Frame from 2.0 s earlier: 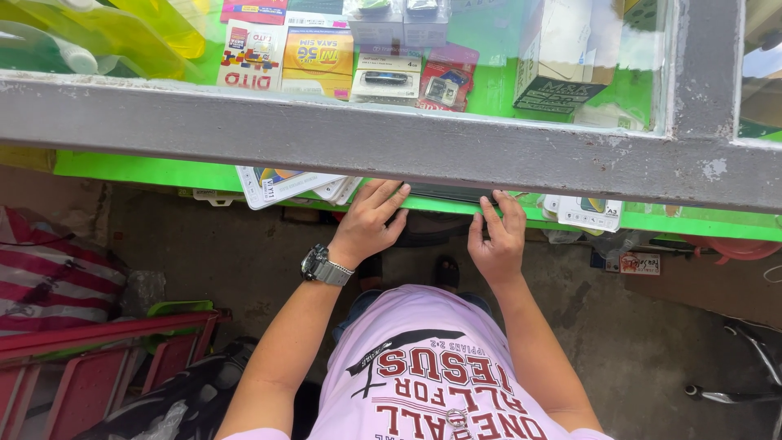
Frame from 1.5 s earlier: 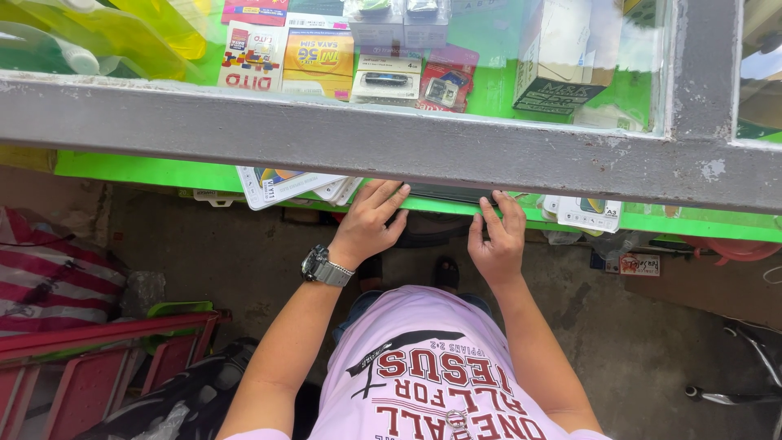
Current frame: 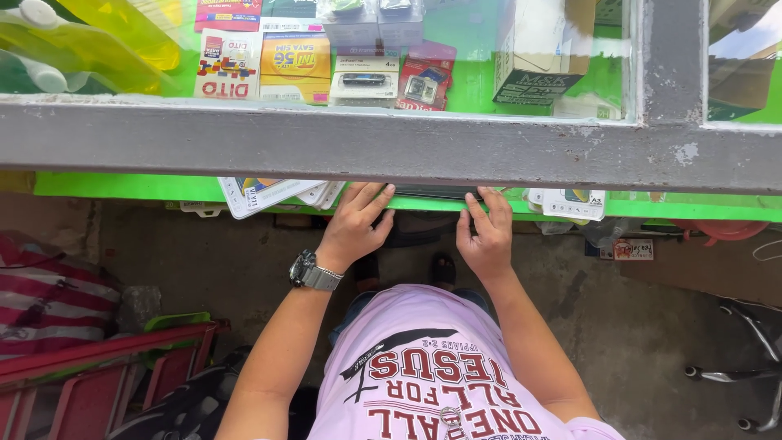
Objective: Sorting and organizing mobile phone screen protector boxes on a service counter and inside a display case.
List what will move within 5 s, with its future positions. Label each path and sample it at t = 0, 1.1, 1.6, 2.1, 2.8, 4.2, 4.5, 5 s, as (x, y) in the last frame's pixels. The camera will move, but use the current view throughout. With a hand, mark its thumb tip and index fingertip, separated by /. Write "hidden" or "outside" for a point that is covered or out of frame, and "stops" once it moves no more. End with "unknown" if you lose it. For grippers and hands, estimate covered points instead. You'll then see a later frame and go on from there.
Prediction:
black smartphone: (431, 191) (431, 191) (424, 187) (442, 308) (501, 48) (496, 53) stops
single screen protector box: (269, 193) (269, 193) (269, 193) (269, 193) (288, 171) (390, 255) stops
pink and green wipe packet: hidden hidden hidden hidden hidden (390, 278) (406, 271) (435, 258)
left hand: (389, 209)/(394, 187) (378, 238)/(377, 219) (335, 261)/(328, 244) (322, 261)/(314, 247) (324, 207)/(297, 167) (379, 238)/(371, 230) (383, 241)/(378, 232) (389, 241)/(376, 227)
right hand: (466, 210)/(467, 196) (459, 207)/(464, 186) (445, 208)/(445, 171) (480, 329)/(454, 270) (528, 106)/(525, 18) (403, 294)/(397, 252) (402, 285)/(402, 256) (436, 266)/(449, 268)

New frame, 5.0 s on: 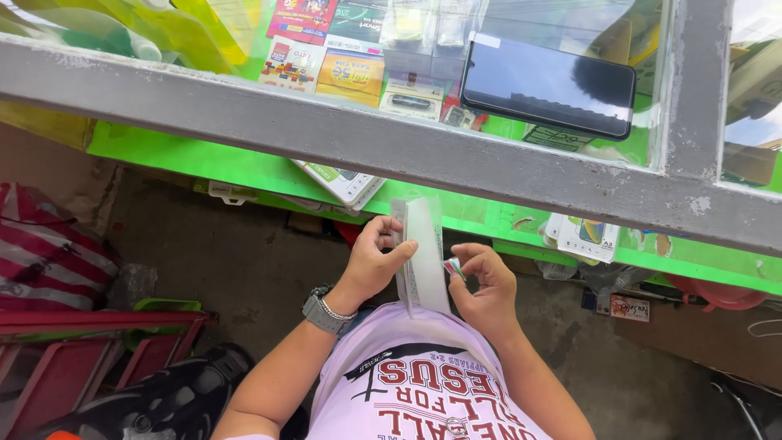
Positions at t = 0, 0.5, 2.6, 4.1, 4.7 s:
single screen protector box: (413, 254) (413, 252) (295, 262) (199, 180) hidden
pink and green wipe packet: (453, 268) (460, 282) (535, 306) (403, 324) (442, 301)
white paper sleeve: (426, 254) (428, 255) (672, 127) stops
left hand: (413, 245)/(400, 232) (412, 235)/(404, 232) (316, 252)/(301, 238) (236, 187)/(233, 182) (261, 218)/(258, 207)
right hand: (453, 275)/(466, 279) (429, 289)/(453, 255) (511, 289)/(516, 283) (381, 316)/(389, 315) (431, 293)/(433, 286)

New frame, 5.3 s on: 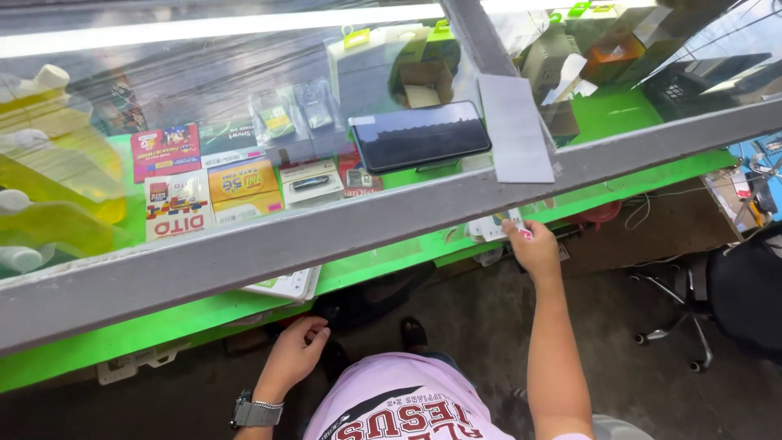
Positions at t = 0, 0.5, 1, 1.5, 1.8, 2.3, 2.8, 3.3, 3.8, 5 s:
larger stack of screen protector boxes: (287, 285) (287, 285) (287, 285) (287, 285) (287, 285) (287, 285) (287, 285) (287, 285) (287, 285) (312, 279)
smaller stack of screen protector boxes: (494, 226) (496, 224) (484, 229) (467, 221) (464, 218) (469, 214) (459, 232) (352, 335) (337, 309) (311, 267)
pink and green wipe packet: (527, 233) (532, 200) hidden hidden hidden hidden hidden hidden (468, 213) (468, 213)
left hand: (327, 331)/(329, 325) (457, 230)/(451, 223) (472, 202)/(463, 195) (448, 212)/(444, 202) (448, 213)/(446, 203) (450, 217)/(448, 205) (448, 220)/(442, 202) (340, 331)/(342, 315) (319, 315)/(324, 305) (246, 275)/(248, 271)
right hand: (508, 221)/(522, 225) (512, 197)/(513, 205) (490, 198)/(490, 211) (472, 210)/(474, 203) (471, 211)/(474, 205) (466, 222)/(474, 204) (476, 206)/(479, 216) (448, 209)/(463, 192) (382, 318)/(374, 296) (344, 252)/(343, 251)

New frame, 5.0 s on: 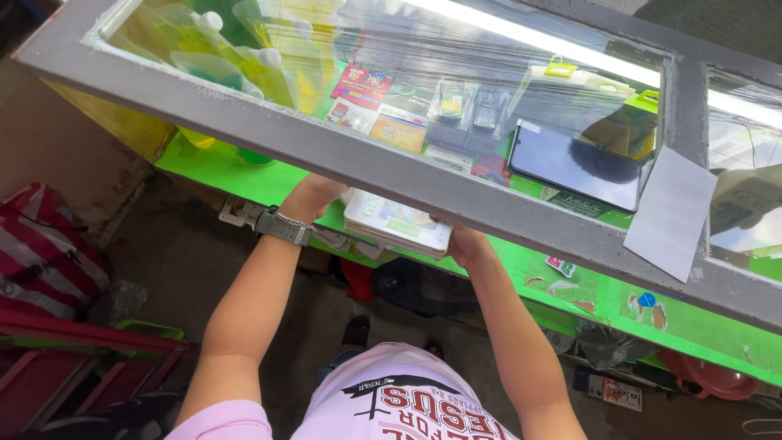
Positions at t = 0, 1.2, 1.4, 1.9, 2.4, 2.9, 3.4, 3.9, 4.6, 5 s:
larger stack of screen protector boxes: (396, 225) (393, 214) (385, 212) (420, 231) (436, 239) (435, 235) (439, 239) (438, 237) (433, 241) (451, 250)
left hand: (355, 187)/(358, 185) (376, 173)/(369, 160) (366, 180)/(357, 163) (392, 241)/(393, 189) (406, 249)/(411, 188) (412, 250)/(407, 196) (423, 231)/(415, 223) (437, 243)/(427, 249) (412, 243)/(406, 190) (461, 236)/(442, 197)
right hand: (433, 222)/(431, 223) (405, 212)/(419, 209) (394, 214)/(418, 206) (447, 240)/(457, 220) (491, 250)/(490, 233) (487, 242)/(480, 226) (470, 240)/(480, 217) (470, 240)/(479, 223) (474, 242)/(482, 224) (497, 252)/(486, 237)

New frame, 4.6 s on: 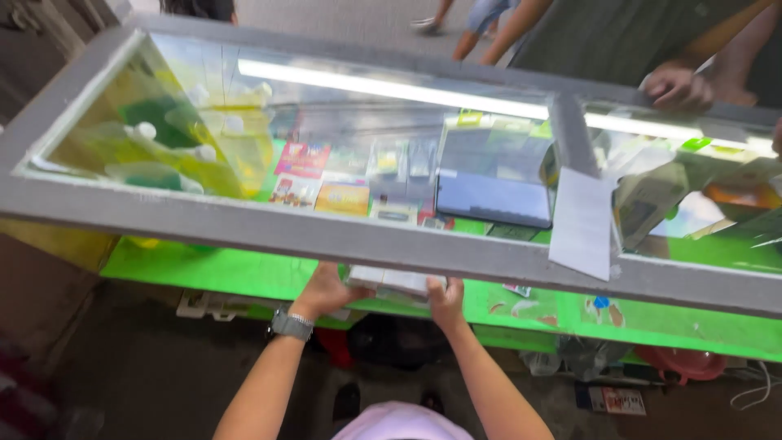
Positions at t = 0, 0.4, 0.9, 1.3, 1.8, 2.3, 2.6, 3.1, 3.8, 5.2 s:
larger stack of screen protector boxes: (393, 281) (408, 286) (413, 288) (400, 268) (388, 259) (390, 264) (379, 289) (328, 366) outside hidden
left hand: (369, 289)/(354, 239) (411, 271)/(386, 240) (415, 283)/(384, 242) (407, 267)/(392, 229) (401, 272)/(386, 236) (397, 275)/(369, 228) (389, 306)/(348, 245) (330, 380)/(322, 323) outside (296, 400)/(283, 397)
right hand: (432, 274)/(435, 255) (451, 279)/(438, 267) (455, 282)/(433, 267) (441, 252)/(436, 239) (423, 236)/(411, 223) (418, 238)/(394, 225) (422, 269)/(395, 254) (414, 378)/(407, 370) outside (486, 308)/(492, 312)

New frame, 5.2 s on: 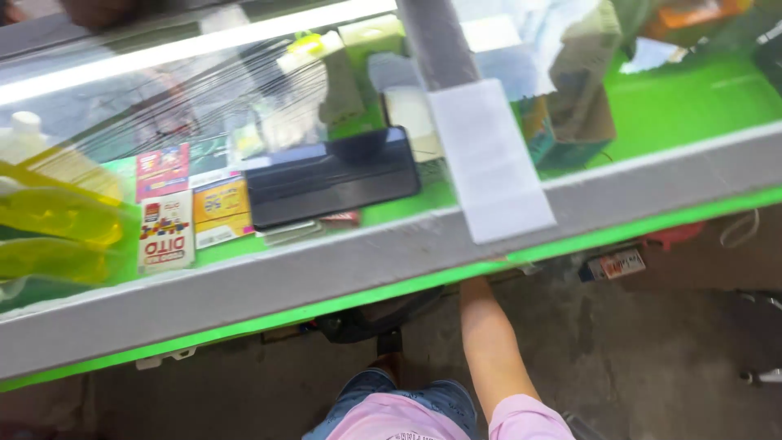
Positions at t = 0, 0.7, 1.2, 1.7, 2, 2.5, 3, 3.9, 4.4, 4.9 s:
black smartphone: (332, 178) (332, 178) (332, 178) (368, 206) (377, 196) (360, 189) (223, 125) (343, 180) (341, 184) (353, 185)
white paper sleeve: (491, 160) (491, 160) (491, 160) (499, 131) (480, 111) (460, 113) (329, 194) (353, 205) hidden hidden
left hand: (287, 424)/(279, 420) (360, 402)/(354, 348) (311, 263)/(292, 155) (337, 248)/(333, 197) (341, 251)/(330, 179) (329, 241)/(316, 180) (209, 195)/(130, 133) (319, 246)/(290, 171) (268, 243)/(245, 177) (289, 242)/(258, 185)
right hand: (449, 260)/(461, 258) (456, 326)/(454, 319) (556, 239)/(530, 214) (512, 165)/(483, 135) (483, 153)/(462, 109) (458, 162)/(443, 114) (365, 168)/(368, 99) (411, 205)/(363, 100) (430, 202)/(382, 108) (446, 204)/(399, 112)

